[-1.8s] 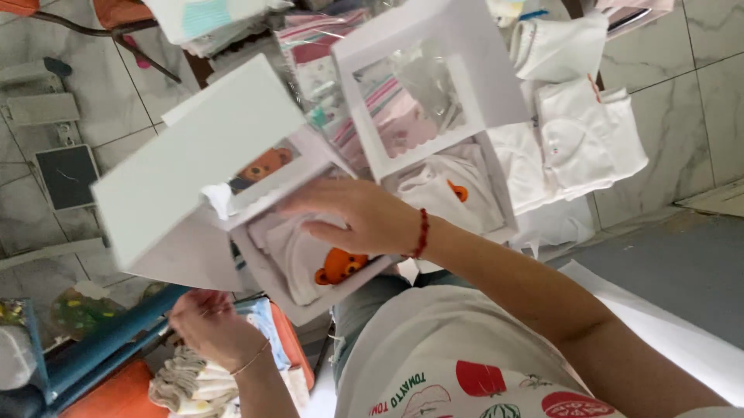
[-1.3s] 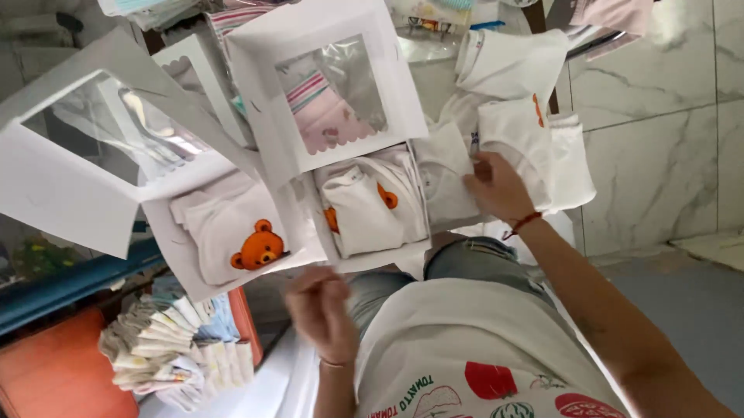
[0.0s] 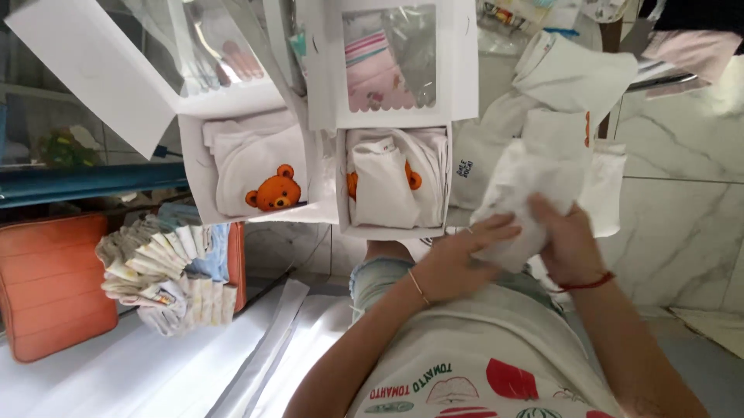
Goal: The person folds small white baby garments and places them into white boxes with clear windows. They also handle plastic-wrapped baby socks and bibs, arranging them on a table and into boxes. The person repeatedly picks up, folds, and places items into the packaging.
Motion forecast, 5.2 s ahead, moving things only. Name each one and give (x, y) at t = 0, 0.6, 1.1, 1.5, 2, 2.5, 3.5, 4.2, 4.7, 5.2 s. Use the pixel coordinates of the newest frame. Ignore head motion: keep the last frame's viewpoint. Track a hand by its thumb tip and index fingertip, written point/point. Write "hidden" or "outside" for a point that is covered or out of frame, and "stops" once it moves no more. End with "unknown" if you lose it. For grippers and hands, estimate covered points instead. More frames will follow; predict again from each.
white gift box with clear window: (238, 134) (238, 134) (238, 134) (238, 134) (238, 134) (238, 134) (238, 134) (238, 134) (238, 134) (240, 174)
folded white baby shirt: (525, 203) (587, 228) (585, 214) (313, 178) (256, 159) (226, 149) hidden (185, 112) (185, 112) hidden
white baby hat with blue lettering: (474, 168) (484, 159) (501, 207) (244, 271) (175, 256) (168, 228) (151, 243) (167, 171) (157, 150) hidden
folded white baby pants: (381, 182) (381, 182) (381, 182) (381, 182) (381, 182) (381, 182) (185, 176) (145, 136) (145, 136) hidden
left hand: (500, 268)/(516, 228) (515, 162)/(459, 134) (495, 216)/(494, 193) (227, 278)/(222, 268) (147, 244)/(155, 228) (140, 215)/(174, 211) (117, 236)/(131, 223) (170, 157)/(166, 140) (134, 144)/(117, 141) (99, 212)/(100, 133)
right hand: (533, 193)/(532, 183) (608, 225)/(599, 195) (612, 208)/(590, 170) (357, 170)/(352, 168) (243, 137)/(258, 130) (249, 163)/(258, 117) (196, 160)/(205, 135) (200, 169)/(211, 146) (280, 164)/(287, 143) (241, 200)/(219, 90)

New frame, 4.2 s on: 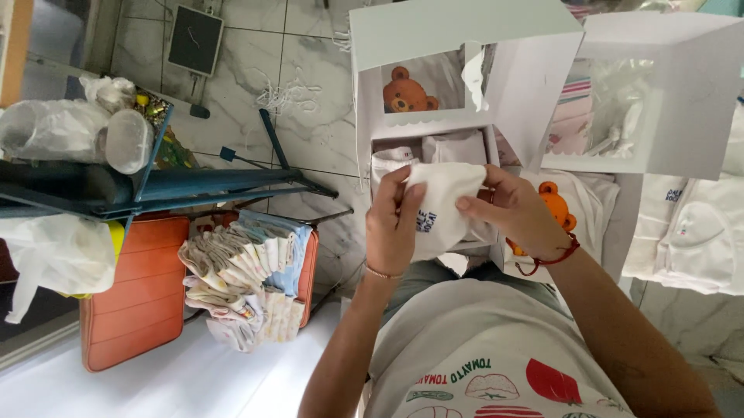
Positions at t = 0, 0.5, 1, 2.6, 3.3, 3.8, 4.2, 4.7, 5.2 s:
white gift box with clear window: (432, 139) (432, 139) (451, 208) outside hidden hidden outside outside hidden
white gift box with clear window: (423, 84) (423, 84) (423, 84) (423, 84) (423, 84) (416, 75) (412, 74) (416, 60) (413, 41)
white baby hat with blue lettering: (442, 207) (440, 186) hidden hidden hidden hidden hidden hidden hidden
left hand: (419, 189)/(412, 171) (409, 176)/(400, 172) (382, 244)/(384, 163) (340, 175)/(316, 154) (344, 112)/(353, 114) (363, 111)/(368, 120) (355, 116)/(361, 125) (339, 69)/(341, 70) outside
right hand: (456, 206)/(458, 182) (528, 207)/(539, 187) (509, 243)/(538, 136) outside outside (453, 101)/(493, 76) (477, 103)/(496, 75) (499, 42)/(521, 9) (476, 17)/outside

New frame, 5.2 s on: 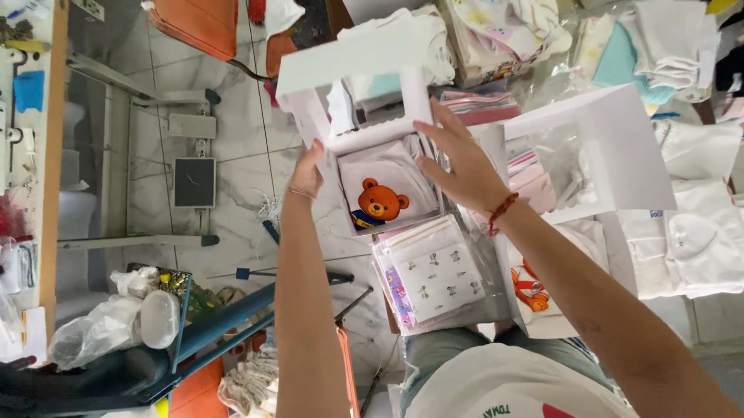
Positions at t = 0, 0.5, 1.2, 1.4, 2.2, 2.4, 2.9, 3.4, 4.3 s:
folded white baby shirt with bear print: (700, 238) (700, 238) (690, 238) (676, 233) (683, 246) (743, 241) outside outside outside
left hand: (320, 140)/(321, 124) (327, 125)/(337, 131) (345, 161)/(340, 154) (409, 197)/(365, 202) outside/(693, 237) outside (654, 216)/(616, 200) (664, 180)/(646, 162) (660, 143)/(639, 136)
right hand: (420, 157)/(415, 125) (395, 102)/(389, 85) outside (736, 239)/outside outside outside outside outside outside

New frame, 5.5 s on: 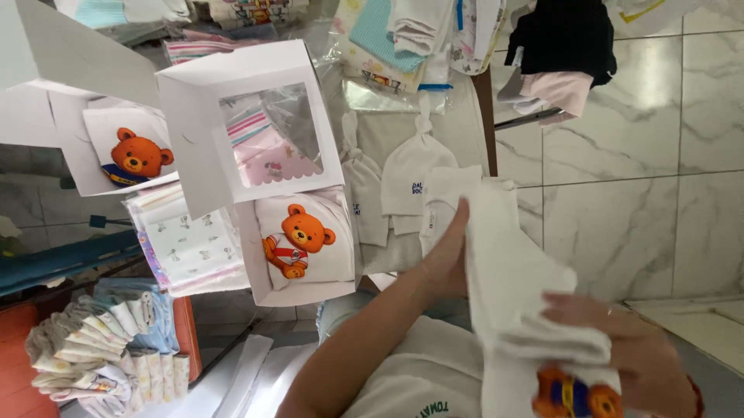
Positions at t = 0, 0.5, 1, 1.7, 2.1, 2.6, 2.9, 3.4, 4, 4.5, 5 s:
folded white baby shirt with bear print: (558, 383) (479, 243) (384, 255) (92, 224) (70, 132) (91, 148) (104, 157) (124, 171) (124, 171) hidden hidden
folded white baby pants: (523, 284) (416, 205) (26, 207) (79, 130) hidden hidden hidden hidden hidden hidden hidden
white baby hat with blue lettering: (413, 174) (413, 174) (413, 174) (413, 174) (413, 174) (413, 174) (413, 174) (406, 174) (203, 292) (68, 221) (115, 165)
left hand: (468, 201)/(522, 232) (398, 243)/(449, 226) (64, 191)/(96, 197) (102, 129)/(100, 112) (26, 227)/(13, 209) (131, 183)/(111, 180) (105, 196)/(105, 192) (265, 249)/(269, 245) (177, 302)/(149, 214) (52, 223)/(50, 208) (98, 174)/(96, 159)
right hand: (568, 376)/(548, 346) (489, 279)/(520, 182) (388, 274)/(400, 224) (76, 211)/(114, 186) (59, 123)/(89, 115) (79, 142)/(120, 139) (256, 252)/(250, 254) (427, 154)/(444, 153) (243, 266)/(250, 228) (55, 221)/(90, 219) (79, 132)/(126, 137)

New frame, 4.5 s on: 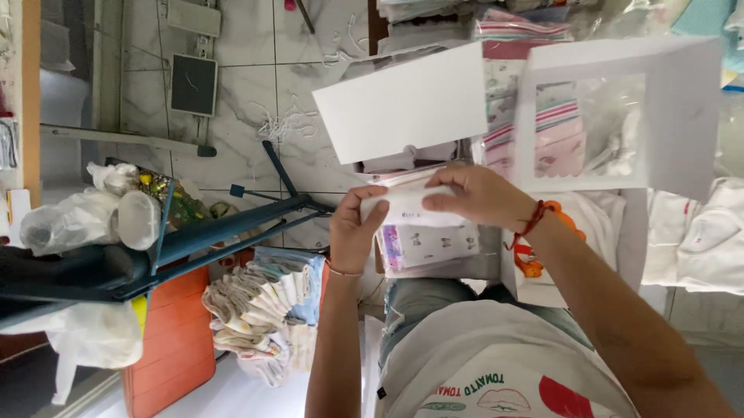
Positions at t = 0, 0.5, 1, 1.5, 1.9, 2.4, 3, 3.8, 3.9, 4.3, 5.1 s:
white gift box with clear window: (407, 122) (407, 122) (405, 106) (381, 104) (401, 113) (402, 113) (370, 49) outside outside hidden hidden
folded white baby shirt with bear print: hidden hidden hidden hidden (395, 82) (393, 79) outside hidden hidden hidden hidden
white baby hat with blue lettering: (413, 207) (403, 150) (401, 141) (399, 131) (398, 122) (400, 121) (368, 65) hidden hidden hidden hidden
left hand: (388, 206)/(383, 191) (365, 157)/(360, 141) (366, 144)/(308, 80) (336, 152)/(300, 54) (362, 186)/(354, 166) (356, 148)/(357, 149) (300, 143)/(317, 110) (365, 218)/(363, 201) (372, 216)/(372, 197) (435, 240)/(434, 219) (583, 260)/(581, 225)
right hand: (423, 207)/(433, 206) (404, 116)/(423, 123) (443, 171)/(473, 159) (464, 130)/(474, 30) (452, 181)/(442, 131) (441, 146)/(461, 135) (457, 101)/(452, 89) outside outside outside (726, 261)/(732, 247)

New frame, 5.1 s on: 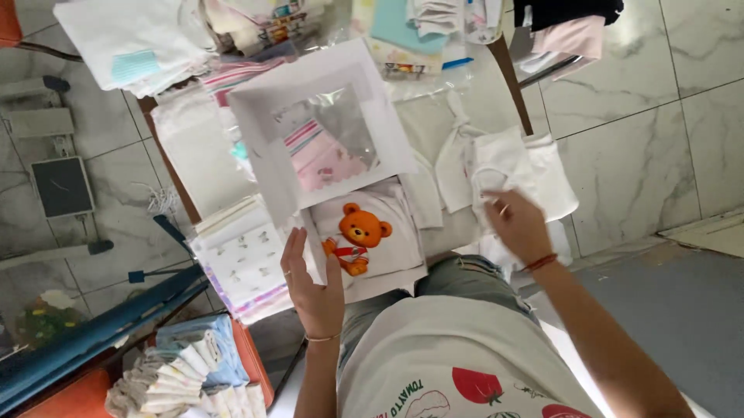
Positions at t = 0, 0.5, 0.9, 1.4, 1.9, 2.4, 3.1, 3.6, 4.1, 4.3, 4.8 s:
folded white baby shirt with bear print: (502, 172) (501, 179) (499, 178) (462, 187) (520, 186) (577, 191) (545, 174) (537, 178) stops
stack of small white cloths: (434, 16) (434, 16) (434, 16) (434, 16) (434, 16) (434, 16) (434, 16) (434, 16) outside outside outside
bundle of patterned and turquoise cloths: (395, 35) (395, 35) (395, 35) (395, 35) (395, 35) (395, 35) (395, 35) (395, 35) (395, 35) (395, 35) outside
left hand: (329, 256)/(303, 229) (422, 255)/(423, 237) (440, 253)/(446, 239) (511, 200)/(459, 183) (538, 241)/(516, 190) (488, 236)/(492, 232) (339, 245)/(320, 236) (333, 244)/(320, 235) (321, 248)/(319, 238) (320, 248)/(318, 238) (320, 257)/(319, 245)
right hand: (485, 205)/(485, 192) (509, 180)/(525, 178) (514, 172)/(520, 178) (491, 233)/(477, 204) (502, 204)/(509, 189) (587, 186)/(581, 182) (555, 153)/(560, 132) (443, 75)/(447, 30) outside (419, 21)/(417, 5) outside

